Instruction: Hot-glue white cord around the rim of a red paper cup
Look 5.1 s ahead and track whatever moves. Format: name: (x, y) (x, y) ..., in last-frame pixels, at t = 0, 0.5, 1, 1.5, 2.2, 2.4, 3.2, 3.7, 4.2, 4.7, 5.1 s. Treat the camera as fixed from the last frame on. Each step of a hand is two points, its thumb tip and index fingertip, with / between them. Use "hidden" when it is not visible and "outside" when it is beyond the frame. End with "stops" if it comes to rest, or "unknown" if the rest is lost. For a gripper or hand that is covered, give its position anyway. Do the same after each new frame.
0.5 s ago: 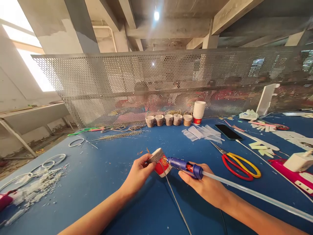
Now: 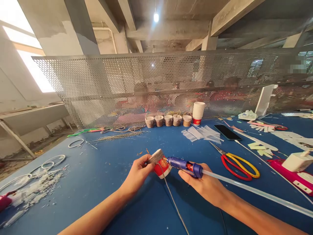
red paper cup wrapped with cord: (160, 164) (159, 164) (160, 165) (159, 165) (159, 165) (159, 165) (159, 162) (163, 165) (161, 165) (164, 171) (167, 180)
blue hot glue gun: (186, 167) (186, 164) (186, 167) (187, 164) (187, 162) (186, 166) (186, 155) stops
white cord: (176, 206) (176, 206) (175, 205) (175, 206) (174, 206) (175, 206) (177, 210) (183, 222) (184, 223) (187, 225) (192, 227)
left hand: (156, 164)/(157, 168) (155, 164)/(155, 168) (155, 164)/(155, 168) (154, 165)/(154, 168) (154, 165)/(154, 167) (154, 165)/(154, 168) (154, 162)/(154, 166) (159, 166)/(159, 171) (161, 169)/(163, 175) (163, 173)/(165, 175) (168, 177)/(167, 177)
right hand: (181, 172)/(181, 179) (181, 169)/(191, 183) (181, 172)/(188, 183) (181, 169)/(193, 183) (181, 167)/(191, 180) (180, 170)/(191, 183) (182, 156)/(183, 158) (195, 172)/(210, 184) (171, 172)/(171, 177) (171, 174)/(172, 176) (173, 171)/(174, 176)

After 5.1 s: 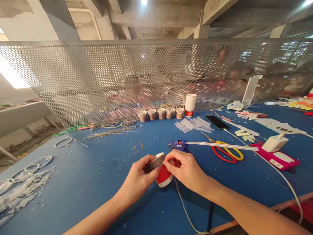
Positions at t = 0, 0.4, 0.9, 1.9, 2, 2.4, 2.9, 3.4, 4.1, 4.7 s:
red paper cup wrapped with cord: (161, 170) (160, 170) (160, 170) (159, 169) (159, 169) (159, 168) (160, 164) (162, 164) (163, 163) (164, 168)
white cord: (184, 209) (184, 209) (185, 209) (192, 201) (192, 200) (192, 200) (191, 202) (191, 202) (186, 207) (194, 209)
left hand: (161, 168)/(161, 168) (159, 167)/(156, 170) (159, 166)/(156, 170) (157, 166)/(155, 168) (157, 166)/(154, 168) (157, 165)/(154, 167) (154, 166)/(161, 157) (154, 169)/(164, 156) (159, 168)/(164, 155) (162, 171)/(166, 159)
right hand: (166, 162)/(167, 166) (165, 165)/(167, 170) (166, 164)/(168, 169) (163, 164)/(168, 165) (163, 164)/(168, 165) (163, 163)/(166, 160) (164, 162)/(164, 153) (168, 158)/(167, 157) (169, 163)/(169, 164) (169, 163)/(168, 169)

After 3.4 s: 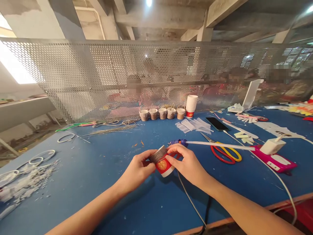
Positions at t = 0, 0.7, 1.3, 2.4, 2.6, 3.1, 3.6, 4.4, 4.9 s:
red paper cup wrapped with cord: (162, 161) (163, 160) (164, 165) (163, 165) (163, 164) (159, 157) (158, 154) (155, 152) (155, 153)
blue hot glue gun: (180, 143) (180, 143) (180, 143) (180, 143) (180, 143) (180, 143) (180, 143) (181, 155) (177, 162)
white cord: (189, 198) (184, 202) (191, 204) (192, 203) (192, 202) (189, 210) (180, 198) (175, 190) (175, 192)
left hand: (155, 166)/(164, 154) (159, 165)/(164, 153) (162, 168)/(166, 157) (161, 166)/(164, 162) (162, 165)/(163, 162) (157, 160)/(157, 157) (157, 158)/(155, 153) (154, 157)/(153, 153) (154, 158)/(153, 153)
right hand: (168, 156)/(167, 155) (169, 160)/(169, 162) (169, 161)/(168, 166) (170, 160)/(170, 165) (168, 160)/(170, 166) (167, 175)/(161, 177) (191, 155)/(192, 154) (176, 160)/(179, 166) (174, 166)/(179, 171)

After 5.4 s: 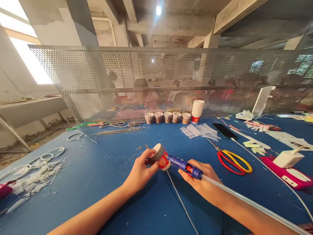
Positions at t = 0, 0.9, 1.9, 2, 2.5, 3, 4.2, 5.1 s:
red paper cup wrapped with cord: (161, 157) (162, 159) (162, 160) (162, 160) (161, 160) (164, 161) (160, 159) (163, 165)
blue hot glue gun: (186, 167) (188, 166) (189, 158) (190, 158) (192, 154) (192, 149) stops
white cord: (181, 202) (180, 202) (183, 203) (183, 204) (184, 204) (189, 209) (206, 221) (212, 225)
left hand: (159, 162)/(159, 158) (159, 162)/(159, 159) (160, 161)/(158, 159) (159, 161)/(158, 159) (158, 161)/(157, 158) (158, 165)/(160, 160) (158, 162)/(160, 160) (162, 165)/(162, 164)
right hand: (181, 170)/(184, 174) (183, 168)/(187, 175) (183, 162)/(187, 172) (184, 161)/(185, 171) (186, 156)/(193, 168) (187, 150)/(189, 153) (165, 166)/(164, 157) (169, 160)/(167, 164)

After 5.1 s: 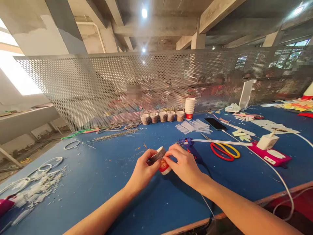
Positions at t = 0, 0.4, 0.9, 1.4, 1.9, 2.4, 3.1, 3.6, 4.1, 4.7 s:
red paper cup wrapped with cord: (162, 161) (162, 162) (162, 160) (163, 161) (163, 162) (162, 161) (156, 148) (161, 154) stops
blue hot glue gun: (187, 144) (187, 144) (187, 144) (187, 144) (187, 144) (187, 144) (187, 144) (184, 142) (184, 156) (182, 159)
white cord: (207, 205) (208, 205) (208, 203) (208, 203) (208, 203) (208, 202) (188, 187) (189, 193) (181, 192) (181, 193)
left hand: (160, 161)/(160, 160) (160, 158)/(163, 157) (158, 156)/(160, 160) (162, 161)/(161, 162) (160, 162)/(160, 164) (158, 162)/(157, 165) (155, 156)/(154, 155) (158, 157)/(159, 159) stops
right hand: (166, 155)/(165, 159) (166, 154)/(166, 158) (167, 154)/(167, 157) (167, 156)/(167, 159) (167, 156)/(166, 160) (167, 154)/(167, 157) (193, 156)/(195, 163) (183, 148)/(184, 150) (179, 161)/(183, 168) (177, 163)/(182, 170)

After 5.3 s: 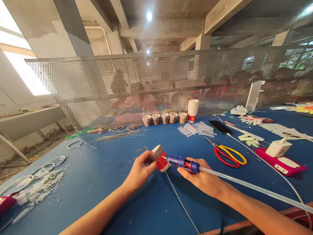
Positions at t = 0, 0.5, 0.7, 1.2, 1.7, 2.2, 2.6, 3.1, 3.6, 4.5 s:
red paper cup wrapped with cord: (159, 159) (160, 159) (160, 159) (159, 158) (160, 159) (161, 156) (155, 152) (160, 163) (162, 168) (162, 169)
blue hot glue gun: (183, 164) (184, 162) (186, 158) (182, 166) (190, 148) (187, 150) stops
white cord: (180, 201) (180, 202) (180, 202) (180, 200) (180, 203) (186, 205) (191, 211) (208, 211) stops
right hand: (179, 167)/(184, 175) (180, 166)/(187, 174) (181, 163)/(191, 174) (178, 170)/(186, 178) (184, 150)/(187, 161) (192, 155)/(200, 163) (162, 169)/(163, 159) (164, 159)/(162, 161) (167, 159)/(165, 162) (166, 159)/(167, 163)

